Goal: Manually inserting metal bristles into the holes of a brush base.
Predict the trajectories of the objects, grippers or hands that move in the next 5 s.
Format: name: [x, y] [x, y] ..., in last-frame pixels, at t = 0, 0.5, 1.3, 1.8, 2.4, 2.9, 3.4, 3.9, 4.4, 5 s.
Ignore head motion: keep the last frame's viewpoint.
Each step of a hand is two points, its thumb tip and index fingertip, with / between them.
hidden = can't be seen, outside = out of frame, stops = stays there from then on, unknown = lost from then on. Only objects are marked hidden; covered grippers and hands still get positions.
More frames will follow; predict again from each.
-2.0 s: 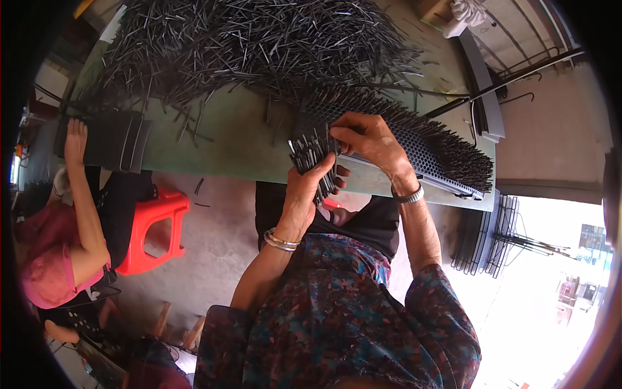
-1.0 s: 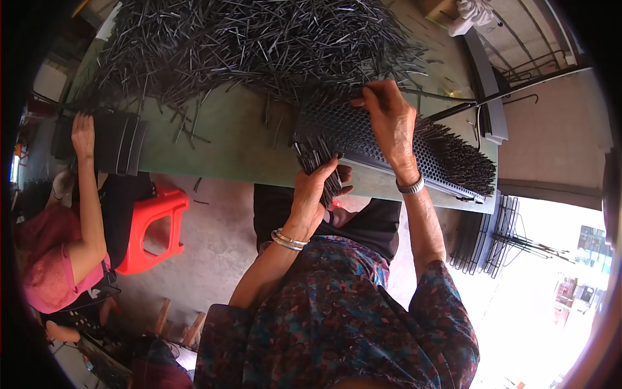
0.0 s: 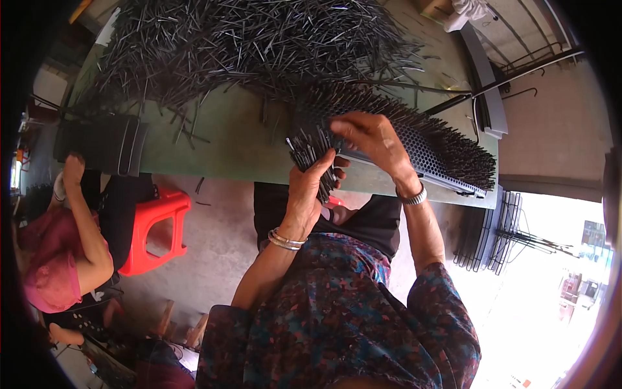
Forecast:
bundle of dark metal bristles: [315, 159] [323, 162] [320, 162] [320, 161] [320, 163] [330, 164] [331, 167] [329, 166] [331, 166] [338, 166]
left hand: [332, 151]/[335, 151] [343, 155]/[343, 155] [333, 154]/[338, 153] [336, 154]/[339, 155] [336, 154]/[340, 153] [349, 160]/[351, 161] [348, 159]/[352, 162] [342, 160]/[347, 162] [345, 159]/[350, 163] [360, 163]/[362, 163]
right hand: [337, 128]/[335, 121] [345, 141]/[343, 141] [371, 92]/[372, 89] [352, 95]/[353, 89] [343, 134]/[345, 119] [354, 138]/[351, 137] [380, 97]/[383, 96] [380, 96]/[383, 95] [367, 102]/[369, 92] [364, 150]/[362, 146]

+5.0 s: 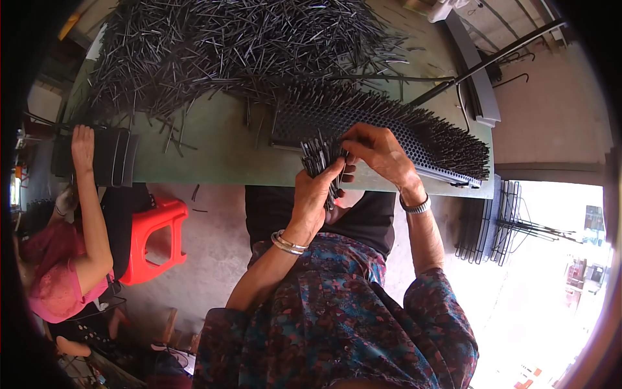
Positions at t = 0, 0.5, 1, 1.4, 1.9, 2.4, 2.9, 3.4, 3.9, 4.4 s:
bundle of dark metal bristles: [322, 164] [325, 165] [324, 164] [328, 164] [328, 164] [329, 166] [334, 163] [328, 161] [333, 164] [334, 165]
left hand: [343, 159]/[346, 159] [340, 152]/[342, 160] [340, 153]/[341, 164] [343, 154]/[346, 164] [341, 155]/[347, 161] [345, 157]/[348, 165] [356, 158]/[358, 161] [348, 152]/[350, 155] [349, 159]/[354, 160] [351, 159]/[355, 161]
right hand: [347, 146]/[345, 143] [380, 102]/[380, 98] [373, 95]/[372, 90] [358, 100]/[357, 90] [358, 103]/[360, 95] [354, 96]/[355, 88] [357, 143]/[355, 137] [390, 118]/[390, 115] [385, 103]/[388, 101] [379, 106]/[381, 103]

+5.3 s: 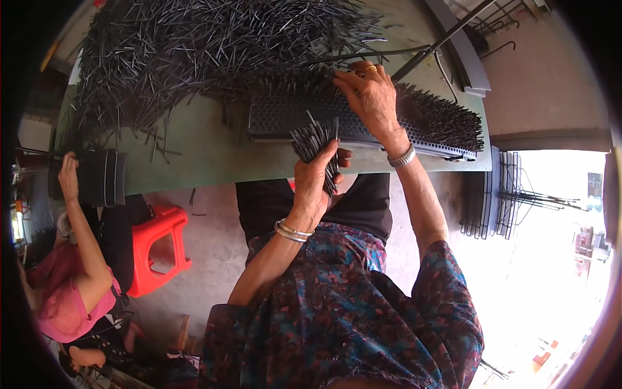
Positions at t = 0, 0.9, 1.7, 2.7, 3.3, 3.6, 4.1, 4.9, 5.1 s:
bundle of dark metal bristles: [317, 149] [317, 146] [321, 147] [321, 147] [326, 150] [327, 150] [329, 150] stops
left hand: [334, 141]/[338, 144] [334, 138]/[338, 142] [335, 139]/[340, 142] [340, 138]/[345, 143] [340, 140]/[344, 147] [341, 140]/[347, 146] [342, 140]/[347, 146] [349, 145]/[354, 147] [352, 145]/[355, 145]
right hand: [338, 83]/[338, 71] [375, 87]/[373, 86] [356, 88]/[358, 81] [363, 118]/[358, 118] [383, 83]/[384, 82] [382, 84]/[384, 84] [365, 89]/[367, 83] [363, 97]/[368, 88] [355, 132]/[353, 127]

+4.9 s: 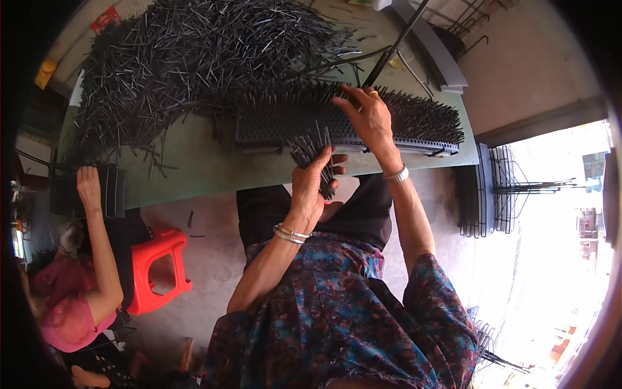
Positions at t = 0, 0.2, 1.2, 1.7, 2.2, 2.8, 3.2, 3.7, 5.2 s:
bundle of dark metal bristles: [313, 156] [314, 154] [318, 157] [318, 160] [319, 154] [324, 150] [325, 148] [327, 151] [327, 161]
left hand: [329, 147]/[334, 150] [330, 147]/[334, 148] [330, 141]/[334, 148] [329, 147]/[335, 151] [333, 143]/[340, 151] [342, 142]/[346, 149] [344, 142]/[348, 149] [348, 143]/[351, 148] [339, 147]/[349, 151]
right hand: [337, 102]/[342, 94] [333, 134]/[331, 131] [364, 93]/[366, 91] [361, 89]/[362, 87] [348, 109]/[346, 103] [344, 129]/[342, 128] [345, 129]/[343, 129] [348, 129]/[344, 130] [376, 88]/[375, 84]

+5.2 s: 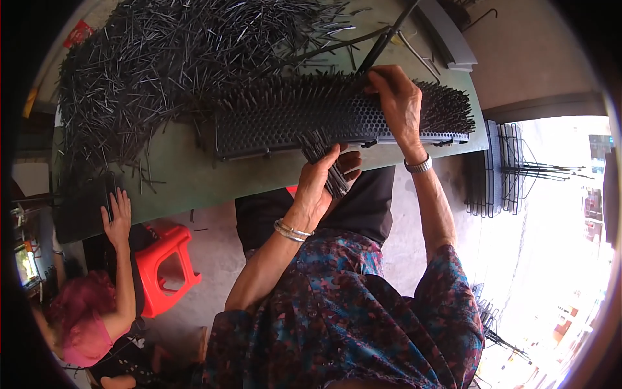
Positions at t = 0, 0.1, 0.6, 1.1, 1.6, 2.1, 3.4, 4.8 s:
right hand: [375, 76]/[373, 71] [374, 77]/[373, 72] [373, 78]/[371, 73] [372, 78]/[369, 74] [361, 88]/[358, 80] [365, 86]/[365, 80] [368, 89]/[369, 78] [397, 81]/[396, 78]

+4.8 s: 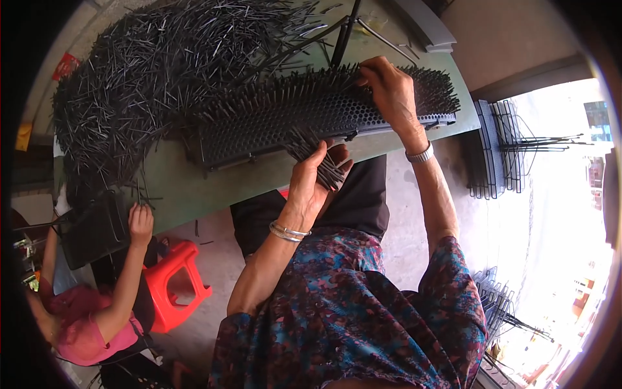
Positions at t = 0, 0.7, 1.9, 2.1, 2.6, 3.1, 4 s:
left hand: [318, 142]/[329, 141] [320, 144]/[329, 142] [331, 151]/[338, 153] [331, 156]/[337, 159] [326, 142]/[334, 143] stops
right hand: [367, 70]/[365, 67] [357, 74]/[356, 70] [341, 124]/[336, 122] [345, 127]/[340, 126] [385, 90]/[382, 87] [383, 84]/[383, 80] [380, 80]/[379, 77]

